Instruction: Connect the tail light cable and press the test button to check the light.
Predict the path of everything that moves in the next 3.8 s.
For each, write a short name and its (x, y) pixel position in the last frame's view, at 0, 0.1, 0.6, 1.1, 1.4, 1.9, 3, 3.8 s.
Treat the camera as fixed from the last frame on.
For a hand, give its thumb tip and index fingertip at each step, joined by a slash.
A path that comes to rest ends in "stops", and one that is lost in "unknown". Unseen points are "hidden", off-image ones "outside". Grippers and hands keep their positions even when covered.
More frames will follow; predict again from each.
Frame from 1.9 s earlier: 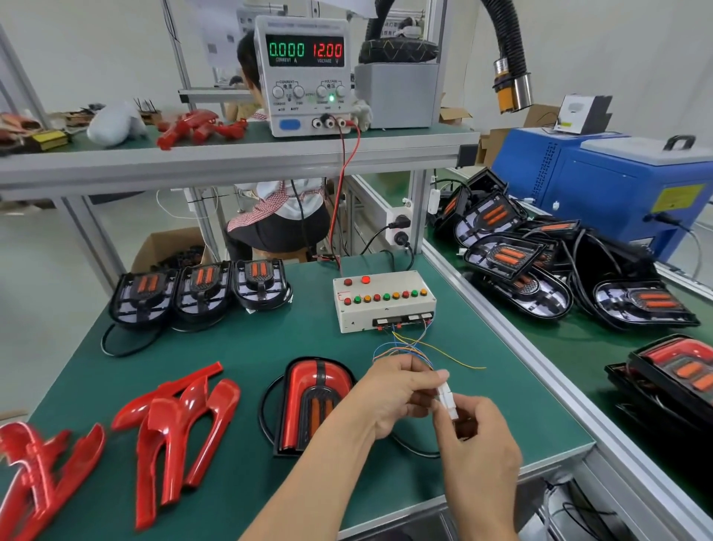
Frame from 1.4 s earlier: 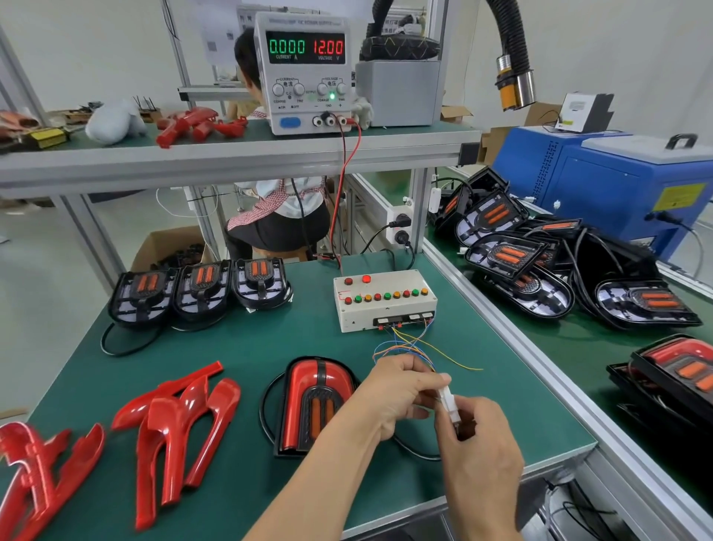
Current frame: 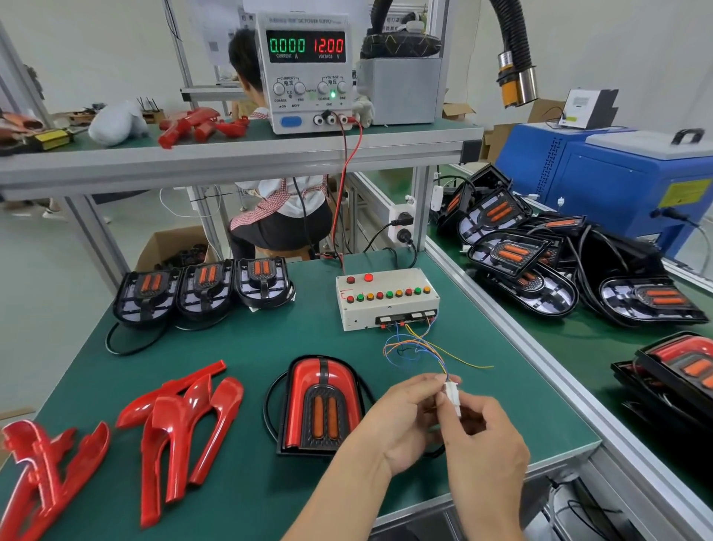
red and black tail light with cable: (322, 406) (322, 406) (322, 406) (322, 406) (327, 408) (340, 406) (430, 365) (427, 363)
white test connector with colored wires: (451, 393) (452, 396) (453, 396) (479, 400) (509, 406) stops
left hand: (448, 382)/(462, 385) (451, 387)/(461, 391) (453, 391)/(448, 392) (430, 367)/(438, 400) (315, 388)/(287, 382) (315, 394)/(315, 392) (339, 317)/(345, 302) (344, 325)/(357, 296)
right hand: (438, 397)/(446, 404) (437, 397)/(446, 404) (444, 397)/(447, 402) (467, 397)/(475, 409) (501, 403)/(508, 416) (527, 406)/(541, 398) (451, 395)/(435, 386) (458, 382)/(435, 382)

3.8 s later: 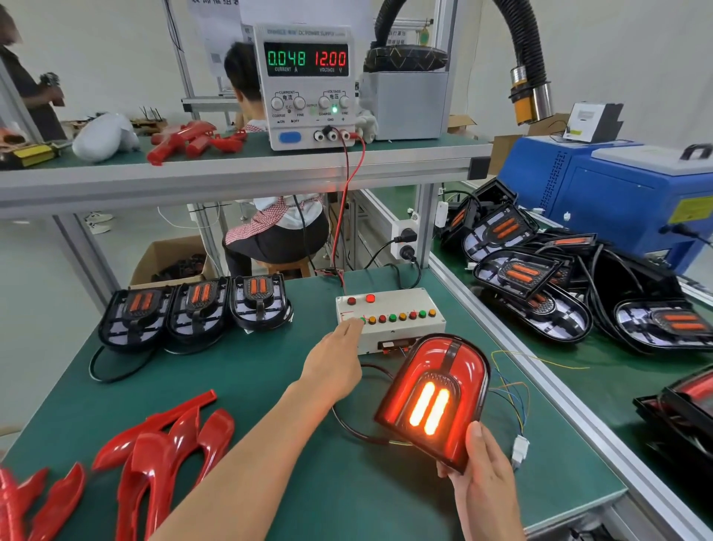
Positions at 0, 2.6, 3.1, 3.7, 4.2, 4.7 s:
red and black tail light with cable: (435, 399) hidden hidden (431, 412) (412, 448) (466, 479)
white test connector with colored wires: (520, 448) (520, 448) (520, 448) (520, 448) (520, 448) (516, 430)
left hand: (344, 353)/(358, 320) (396, 333)/(423, 309) (400, 332)/(423, 307) (386, 313)/(385, 336) (363, 382)/(368, 371) (430, 383)/(439, 386)

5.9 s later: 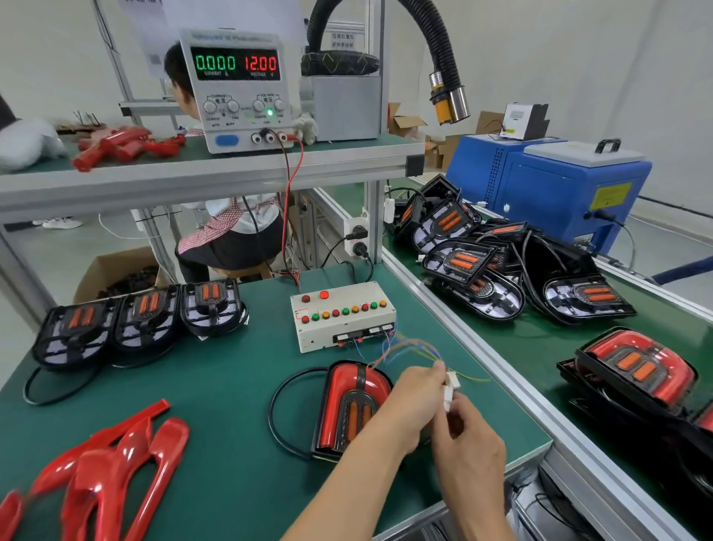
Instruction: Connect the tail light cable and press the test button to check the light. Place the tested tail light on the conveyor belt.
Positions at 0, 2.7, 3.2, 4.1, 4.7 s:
red and black tail light with cable: (352, 411) (248, 413) (249, 432) (264, 437) (337, 458)
white test connector with colored wires: (451, 383) (418, 411) stops
left hand: (441, 364)/(461, 390) (227, 393)/(260, 393) (216, 410)/(251, 410) (225, 414)/(253, 420) (327, 402)/(333, 418)
right hand: (432, 399)/(434, 419) (285, 461)/(277, 393) (349, 442)/(337, 475) (311, 519)/(300, 506) (407, 371)/(383, 385)

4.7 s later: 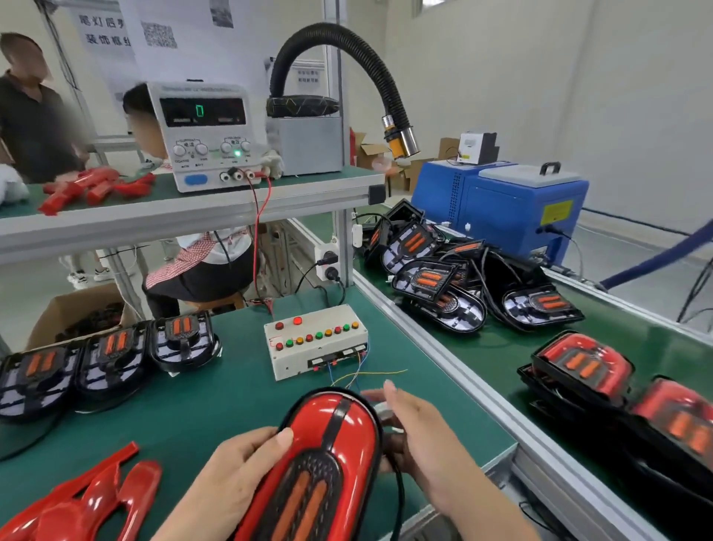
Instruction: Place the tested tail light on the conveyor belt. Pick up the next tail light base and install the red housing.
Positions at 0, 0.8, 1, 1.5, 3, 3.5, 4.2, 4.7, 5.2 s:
red and black tail light with cable: (314, 474) (606, 345) (634, 341) (622, 354) (579, 357) hidden hidden hidden hidden
black tail light base with orange strips: (184, 340) (184, 340) (184, 340) (184, 340) (184, 340) (184, 340) (187, 335) (198, 369) (229, 459)
left hand: (305, 423)/(312, 439) (559, 304)/(565, 334) (602, 313)/(591, 320) (590, 328)/(595, 342) (261, 392)/(280, 390) (209, 393)/(198, 405) (191, 363)/(195, 359) (188, 399)/(191, 388) (169, 471)/(195, 459)
right hand: (380, 388)/(359, 403) (644, 336)/(638, 348) (665, 332)/(661, 350) (653, 337)/(679, 369) (280, 430)/(269, 433) (238, 438)/(231, 440) (237, 444)/(225, 455) (249, 435)/(236, 435) (283, 440)/(289, 415)

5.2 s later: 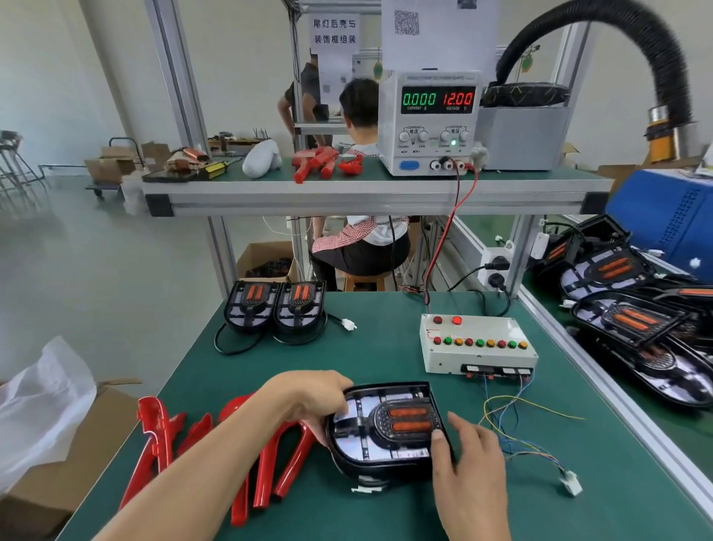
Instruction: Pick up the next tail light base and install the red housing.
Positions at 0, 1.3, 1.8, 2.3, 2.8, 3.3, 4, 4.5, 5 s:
black tail light base with orange strips: (387, 431) (393, 468) (389, 479) (389, 479) (396, 467) (399, 478) stops
curved red housing piece: (297, 457) (333, 394) (390, 384) (408, 394) (403, 417) (411, 422) (407, 426) (407, 427) (404, 433)
left hand: (333, 416)/(352, 415) (335, 395)/(318, 424) (396, 383)/(377, 414) (337, 364)/(331, 403) (352, 390)/(355, 427) (368, 401)/(367, 421) (368, 409)/(381, 421) (368, 409)/(379, 422) (369, 409)/(370, 431)
right hand: (436, 436)/(444, 414) (446, 478)/(443, 460) (394, 440)/(413, 433) (439, 426)/(438, 423) (439, 440)/(433, 432) (445, 452)/(439, 432) (449, 450)/(440, 437) (449, 452)/(441, 439) (452, 457)/(438, 440)

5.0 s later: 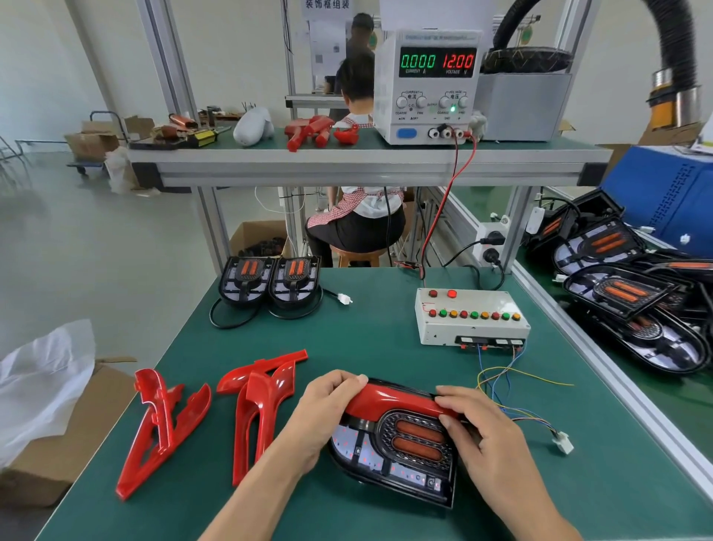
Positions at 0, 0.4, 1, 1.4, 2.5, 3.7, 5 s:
black tail light base with orange strips: (396, 441) (397, 442) (395, 442) (394, 442) (393, 440) (393, 446) (386, 427)
curved red housing piece: (399, 400) (401, 402) (400, 403) (399, 404) (397, 401) (378, 394) (402, 392)
left hand: (366, 375)/(366, 397) (376, 373)/(370, 401) (379, 374)/(375, 399) (378, 375)/(373, 400) (357, 386)/(370, 402) (361, 387)/(367, 402) (369, 365)/(370, 374)
right hand: (446, 420)/(433, 404) (444, 420)/(434, 405) (443, 416)/(433, 400) (438, 419)/(435, 405) (442, 402)/(432, 397) (372, 367)/(402, 403) (408, 398)/(395, 397)

